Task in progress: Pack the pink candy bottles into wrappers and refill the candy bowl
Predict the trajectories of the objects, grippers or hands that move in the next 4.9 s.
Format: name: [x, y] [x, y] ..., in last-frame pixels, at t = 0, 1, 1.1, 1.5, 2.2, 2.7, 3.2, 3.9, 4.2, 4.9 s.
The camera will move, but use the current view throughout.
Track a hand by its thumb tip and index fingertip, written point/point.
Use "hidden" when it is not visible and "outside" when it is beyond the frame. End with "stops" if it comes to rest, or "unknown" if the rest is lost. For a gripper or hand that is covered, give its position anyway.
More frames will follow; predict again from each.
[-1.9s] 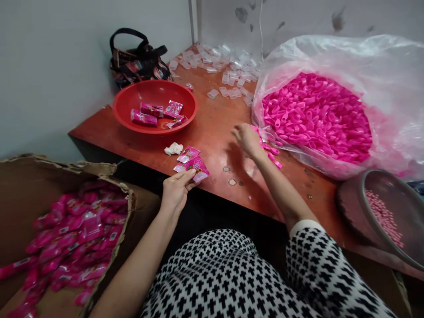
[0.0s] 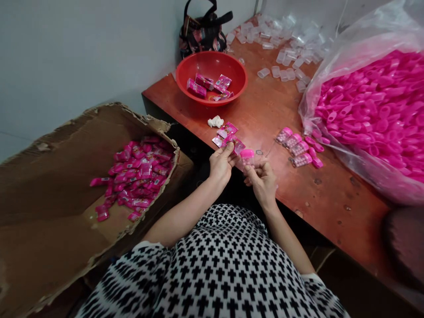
pink printed wrapper: [238, 148] [246, 141] [247, 142] [249, 151] [242, 142] [237, 145] [240, 149] hidden hidden hidden
left hand: [235, 142]/[233, 144] [254, 151]/[249, 157] [255, 153]/[251, 159] [253, 162]/[250, 166] [247, 151]/[246, 156] [250, 150]/[248, 156] [246, 154]/[245, 163] [218, 136]/[216, 131] [227, 133]/[227, 132] [241, 148]/[239, 151]
right hand: [247, 166]/[252, 168] [250, 160]/[252, 164] [249, 161]/[252, 164] [262, 152]/[261, 150] [248, 166]/[250, 161] [243, 169]/[243, 167] [246, 166]/[250, 164] [245, 157]/[246, 160] [243, 152]/[245, 156] [246, 142]/[248, 139]

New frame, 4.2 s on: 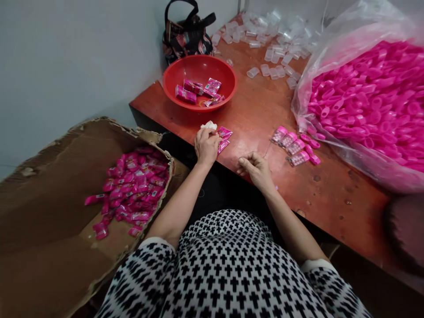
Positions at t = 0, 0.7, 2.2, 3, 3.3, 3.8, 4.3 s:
pink-capped candy bottle: [278, 135] [278, 135] [268, 151] [244, 171] [242, 170] [244, 166] [245, 167]
pink printed wrapper: hidden [237, 156] [226, 153] [229, 160] [235, 157] [238, 152] [237, 151]
left hand: [222, 138]/[222, 138] [238, 155]/[236, 157] [224, 152]/[223, 155] [224, 150]/[225, 155] [233, 152]/[232, 157] [245, 157]/[241, 164] [248, 159]/[245, 167]
right hand: [240, 159]/[242, 162] [242, 147]/[244, 143] [275, 134]/[271, 132] [247, 176]/[247, 175] [242, 175]/[243, 174] [241, 174]/[244, 173] [244, 172]/[244, 172]

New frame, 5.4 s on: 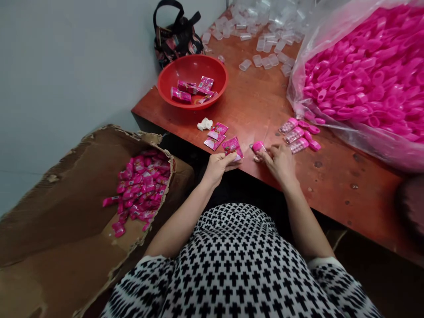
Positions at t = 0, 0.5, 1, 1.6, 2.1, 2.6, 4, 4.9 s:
pink-capped candy bottle: [258, 149] [263, 145] [262, 149] [241, 169] [243, 164] [243, 164] [231, 163] hidden
pink printed wrapper: [233, 148] [244, 165] [234, 166] [231, 154] [236, 148] [240, 150] [230, 153] hidden
left hand: [239, 153]/[240, 158] [247, 168]/[247, 170] [235, 160]/[233, 165] [228, 145]/[229, 155] [244, 153]/[241, 161] [244, 158]/[244, 165] [235, 164]/[235, 171] [168, 149]/[181, 143]
right hand: [258, 151]/[262, 150] [239, 156]/[243, 153] [260, 156]/[267, 153] [241, 174]/[240, 180] [242, 170]/[242, 177] [242, 168]/[241, 175] [234, 170]/[234, 177] [229, 164]/[231, 167]

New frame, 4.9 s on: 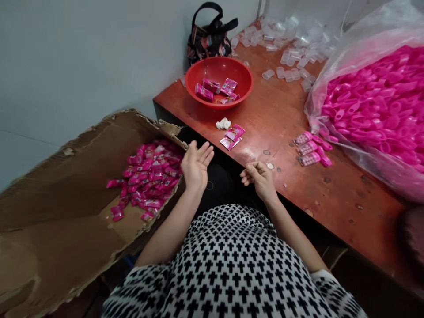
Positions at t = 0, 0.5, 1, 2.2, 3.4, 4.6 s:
pink-capped candy bottle: [303, 139] [303, 139] [303, 139] [256, 161] [262, 158] [260, 156]
pink printed wrapper: hidden hidden [251, 153] [246, 152] [261, 140] [257, 146]
left hand: [193, 141]/[202, 137] [235, 134]/[237, 135] [251, 149]/[248, 148] [242, 144]/[241, 148] [266, 151]/[261, 157] [262, 153]/[258, 160]
right hand: [248, 165]/[247, 168] [253, 155]/[252, 160] [254, 149]/[257, 142] [255, 167]/[257, 166] [259, 164]/[260, 164] [258, 164]/[259, 164]

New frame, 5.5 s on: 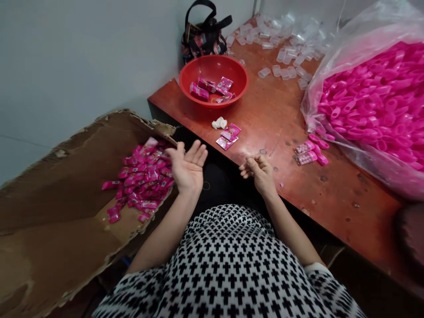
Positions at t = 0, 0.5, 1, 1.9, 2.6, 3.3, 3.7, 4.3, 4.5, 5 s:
pink-capped candy bottle: [305, 148] [305, 148] [305, 148] [274, 148] [254, 162] [255, 159] [257, 157] [256, 157] [253, 162] [154, 142]
pink printed wrapper: hidden hidden [247, 154] [240, 155] [244, 151] [251, 145] [252, 143] [253, 147] [250, 146] [152, 141]
left hand: [180, 142]/[193, 138] [230, 134]/[233, 135] [251, 153]/[248, 156] [241, 147]/[238, 151] [243, 145]/[241, 149] [258, 152]/[253, 159] [261, 153]/[256, 160] [260, 158]/[256, 163] [258, 157]/[254, 161] [171, 146]/[189, 144]
right hand: [248, 159]/[248, 161] [251, 152]/[251, 157] [248, 151]/[252, 143] [272, 152]/[273, 154] [251, 167]/[253, 167] [251, 167]/[254, 167] [252, 166]/[255, 166] [255, 166]/[255, 166] [261, 166]/[257, 163] [248, 159]/[248, 163]

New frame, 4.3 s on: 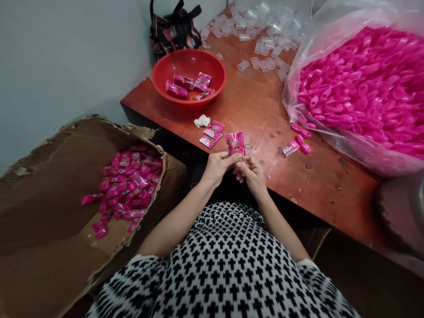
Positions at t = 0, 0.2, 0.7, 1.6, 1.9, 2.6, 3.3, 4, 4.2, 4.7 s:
pink-capped candy bottle: [238, 154] [236, 159] [122, 149] hidden hidden hidden hidden hidden hidden hidden
pink printed wrapper: [235, 144] [231, 144] [120, 149] hidden hidden hidden hidden hidden hidden hidden
pink-capped candy bottle: [290, 148] [290, 148] [290, 148] [290, 148] [290, 148] [284, 144] [237, 163] [242, 160] stops
pink printed wrapper: hidden hidden hidden [231, 142] [239, 157] [235, 160] [229, 152] [229, 148] [231, 148] [231, 143]
left hand: [242, 154]/[239, 160] [240, 153]/[237, 158] [144, 152]/[166, 148] [227, 145]/[227, 140] [237, 156]/[236, 157] [241, 155]/[235, 160] [226, 142]/[225, 148] [227, 140]/[227, 145] [228, 141]/[227, 146] [240, 147]/[237, 151]
right hand: [239, 163]/[240, 162] [244, 162]/[241, 160] [231, 157]/[232, 160] [234, 140]/[239, 135] [242, 153]/[244, 145] [281, 147]/[286, 153] [237, 170]/[241, 171] [242, 167]/[244, 168] stops

